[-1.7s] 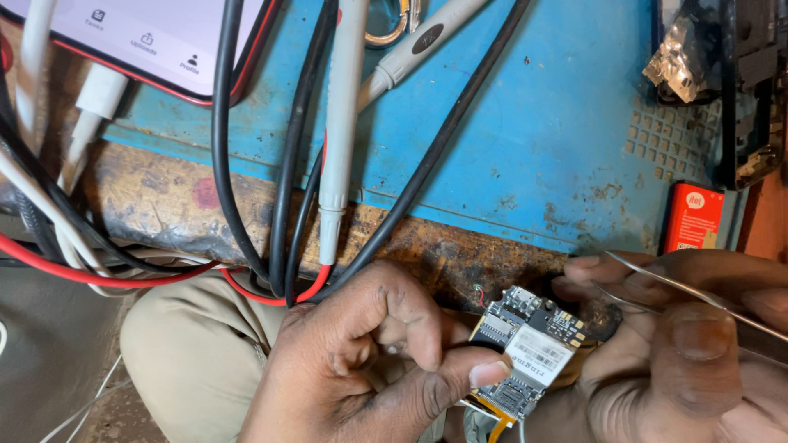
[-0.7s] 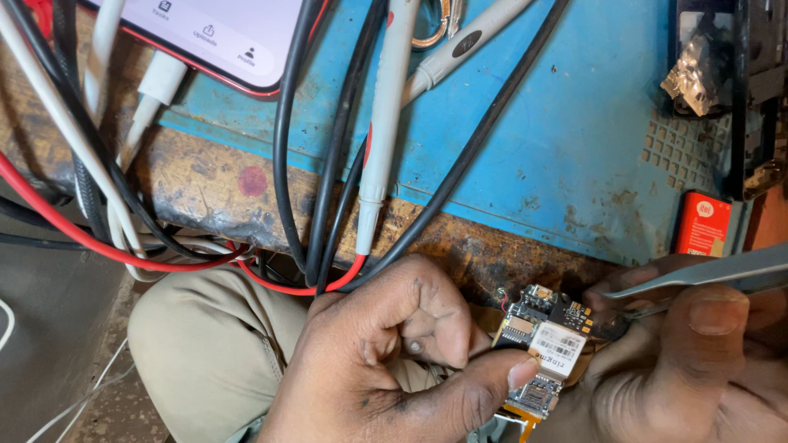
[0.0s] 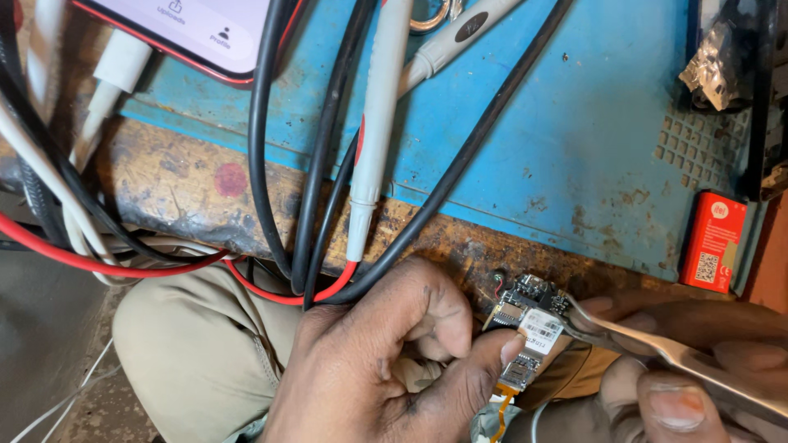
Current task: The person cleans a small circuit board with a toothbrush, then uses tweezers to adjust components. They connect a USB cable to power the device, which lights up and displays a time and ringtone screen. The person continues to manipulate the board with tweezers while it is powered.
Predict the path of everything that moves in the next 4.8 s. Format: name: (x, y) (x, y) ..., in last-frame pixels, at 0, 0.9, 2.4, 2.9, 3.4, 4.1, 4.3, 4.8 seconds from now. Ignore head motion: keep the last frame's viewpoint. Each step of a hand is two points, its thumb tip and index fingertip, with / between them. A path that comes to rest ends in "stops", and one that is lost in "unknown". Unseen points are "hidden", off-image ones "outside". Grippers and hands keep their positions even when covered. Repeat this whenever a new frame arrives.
curved metal tweezers: (677, 357) (650, 361) (643, 373) (638, 375) (633, 380) (645, 376) (638, 373) (633, 377)
right hand: (665, 349)/(650, 325) (618, 355)/(611, 348) (654, 365)/(580, 332) (592, 376)/(569, 330) (694, 387)/(589, 334) (632, 384)/(581, 322) (628, 372)/(567, 326) (670, 404)/(566, 334)

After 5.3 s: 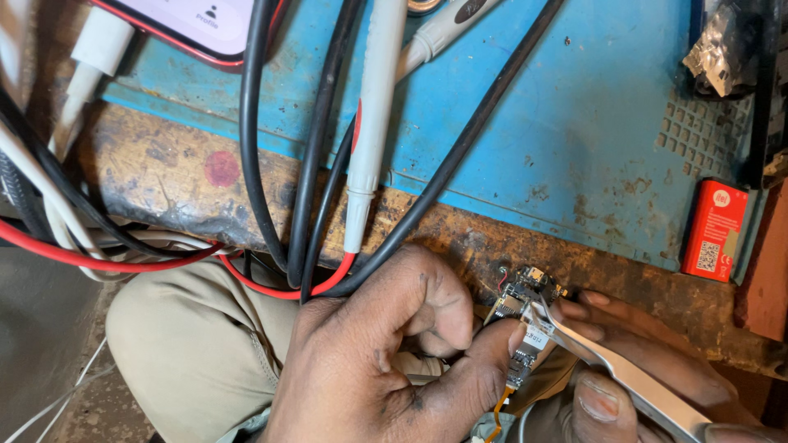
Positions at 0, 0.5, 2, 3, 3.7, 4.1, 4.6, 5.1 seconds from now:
small phone circuit board with screen: (523, 324) (525, 323) (530, 307) (535, 309) (538, 306) stops
curved metal tweezers: (630, 374) (630, 373) (651, 376) (642, 360) (588, 347) (583, 343) stops
left hand: (507, 339)/(437, 343) (510, 340)/(440, 342) (519, 320)/(443, 348) (511, 323)/(445, 342) (524, 325)/(442, 360) (524, 315)/(444, 353) (519, 320)/(447, 351) (528, 322)/(447, 349)
right hand: (594, 351)/(582, 314) (608, 366)/(568, 314) (732, 318)/(579, 321) (666, 406)/(674, 348) (616, 392)/(607, 348) (604, 399)/(619, 352) (598, 392)/(614, 350) (588, 375)/(602, 336)

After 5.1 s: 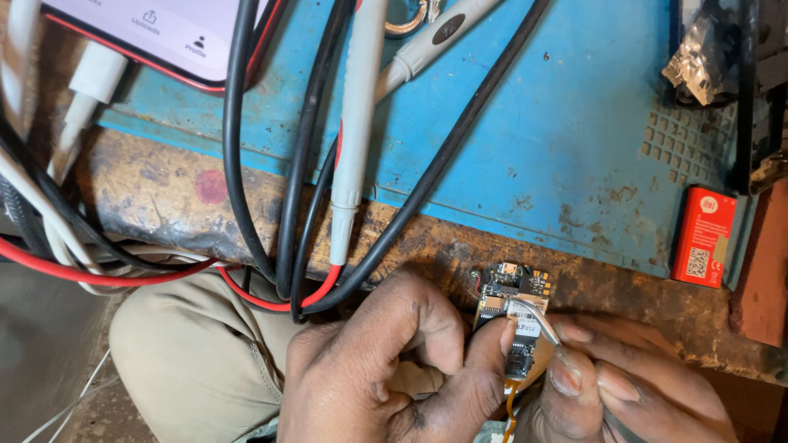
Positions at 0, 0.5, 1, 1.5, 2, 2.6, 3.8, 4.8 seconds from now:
small phone circuit board with screen: (513, 320) (512, 321) (508, 327) (423, 442) outside outside outside outside
curved metal tweezers: (566, 354) (564, 352) (587, 379) (676, 228) (570, 222) stops
white USB cable: hidden hidden hidden hidden hidden hidden (364, 347) (462, 371)
left hand: (503, 338)/(423, 365) (503, 338)/(422, 369) (493, 340)/(420, 371) outside outside outside outside outside
right hand: (572, 391)/(584, 351) (574, 405)/(595, 371) (593, 418)/(598, 372) (615, 241)/(644, 208) outside (229, 274)/(242, 251) (395, 394)/(385, 375) (369, 224)/(367, 211)

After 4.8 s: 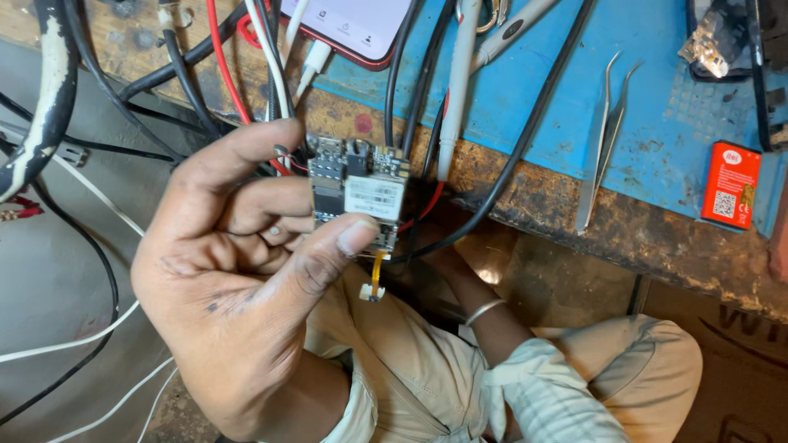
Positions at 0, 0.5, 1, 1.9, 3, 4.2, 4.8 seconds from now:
small phone circuit board with screen: (357, 199) (523, 260) (533, 327) (558, 347) (568, 318) (750, 413) outside
white USB cable: (522, 322) (612, 311) (600, 263) (626, 278) (741, 255) (769, 312) (785, 178)
red phone battery: (731, 186) (731, 186) (731, 186) (731, 186) (731, 186) (766, 438) outside
left hand: (351, 222)/(283, 134) (513, 292)/(512, 232) (538, 360)/(539, 313) (579, 384)/(569, 330) (566, 325)/(565, 290) (785, 424)/(770, 348) outside
right hand: (422, 242)/(421, 232) (631, 435)/(607, 416) (689, 319)/(666, 277) (666, 317)/(678, 299) outside outside outside

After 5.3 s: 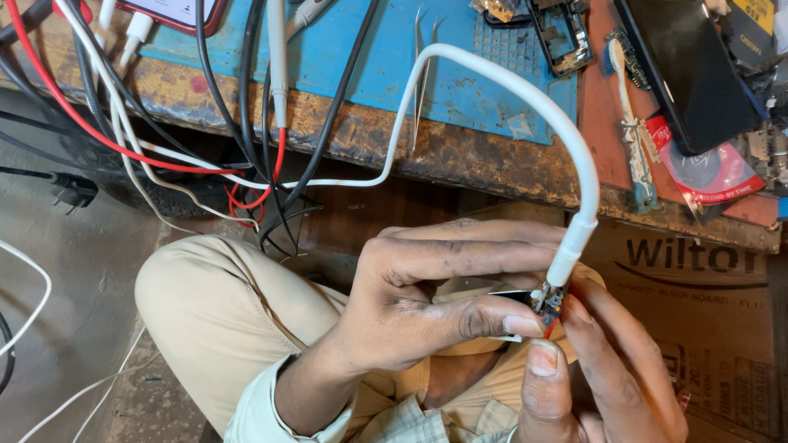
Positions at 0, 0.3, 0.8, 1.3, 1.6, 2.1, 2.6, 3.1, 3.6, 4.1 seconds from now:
small phone circuit board with screen: (536, 305) (538, 296) (537, 284) (534, 287) (529, 291) (526, 314) (524, 330) (523, 330) stops
white USB cable: (437, 50) (434, 36) (477, 37) (478, 37) (478, 31) (465, 10) (467, 10) (469, 14) (472, 15) (460, 12)
left hand: (513, 327)/(540, 261) (512, 326)/(531, 262) (528, 328)/(544, 257) (534, 332)/(546, 258) (537, 332)/(540, 241) (532, 293)/(510, 199) (510, 312)/(512, 299) (506, 311)/(513, 296) (512, 310)/(511, 301) (502, 307)/(508, 292)
right hand: (543, 345)/(575, 291) (549, 349)/(587, 296) (551, 336)/(589, 288) (548, 333)/(580, 285) (550, 332)/(573, 293) (571, 319)/(556, 270) (568, 341)/(552, 288) (565, 339)/(554, 275) (566, 344)/(559, 279) (570, 334)/(551, 268)

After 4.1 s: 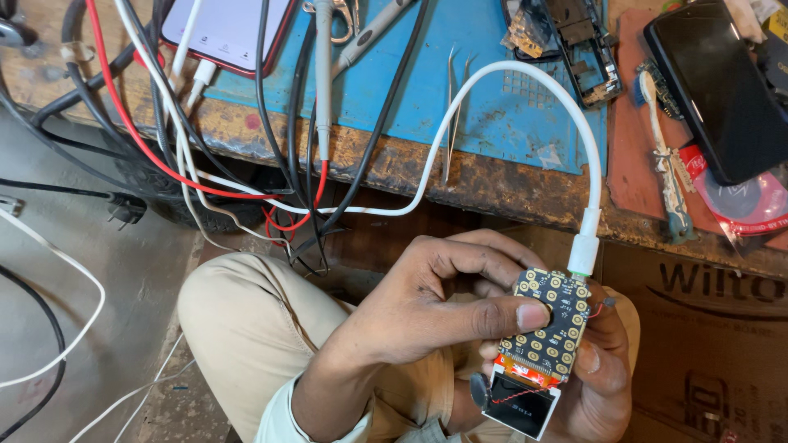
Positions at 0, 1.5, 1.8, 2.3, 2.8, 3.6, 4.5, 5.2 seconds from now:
small phone circuit board with screen: (542, 338) (527, 281) (509, 286) (540, 284) (544, 277) (515, 295) (532, 256) (553, 260)
white USB cable: (490, 69) (485, 53) (478, 60) (493, 69) (495, 72) (440, 58) (320, 101) (321, 108)
left hand: (525, 320)/(530, 308) outside/(573, 429) (466, 274)/(456, 286) (509, 275)/(483, 321) (515, 267)/(472, 303) (506, 275)/(509, 276) (510, 264)/(517, 246) (524, 272)/(529, 253)
right hand: (588, 351)/(570, 289) (575, 292)/(560, 239) (551, 302)/(539, 249) (577, 298)/(571, 255) (575, 292)/(570, 251) (559, 300)/(539, 247) (508, 315)/(483, 282) (551, 290)/(546, 260)

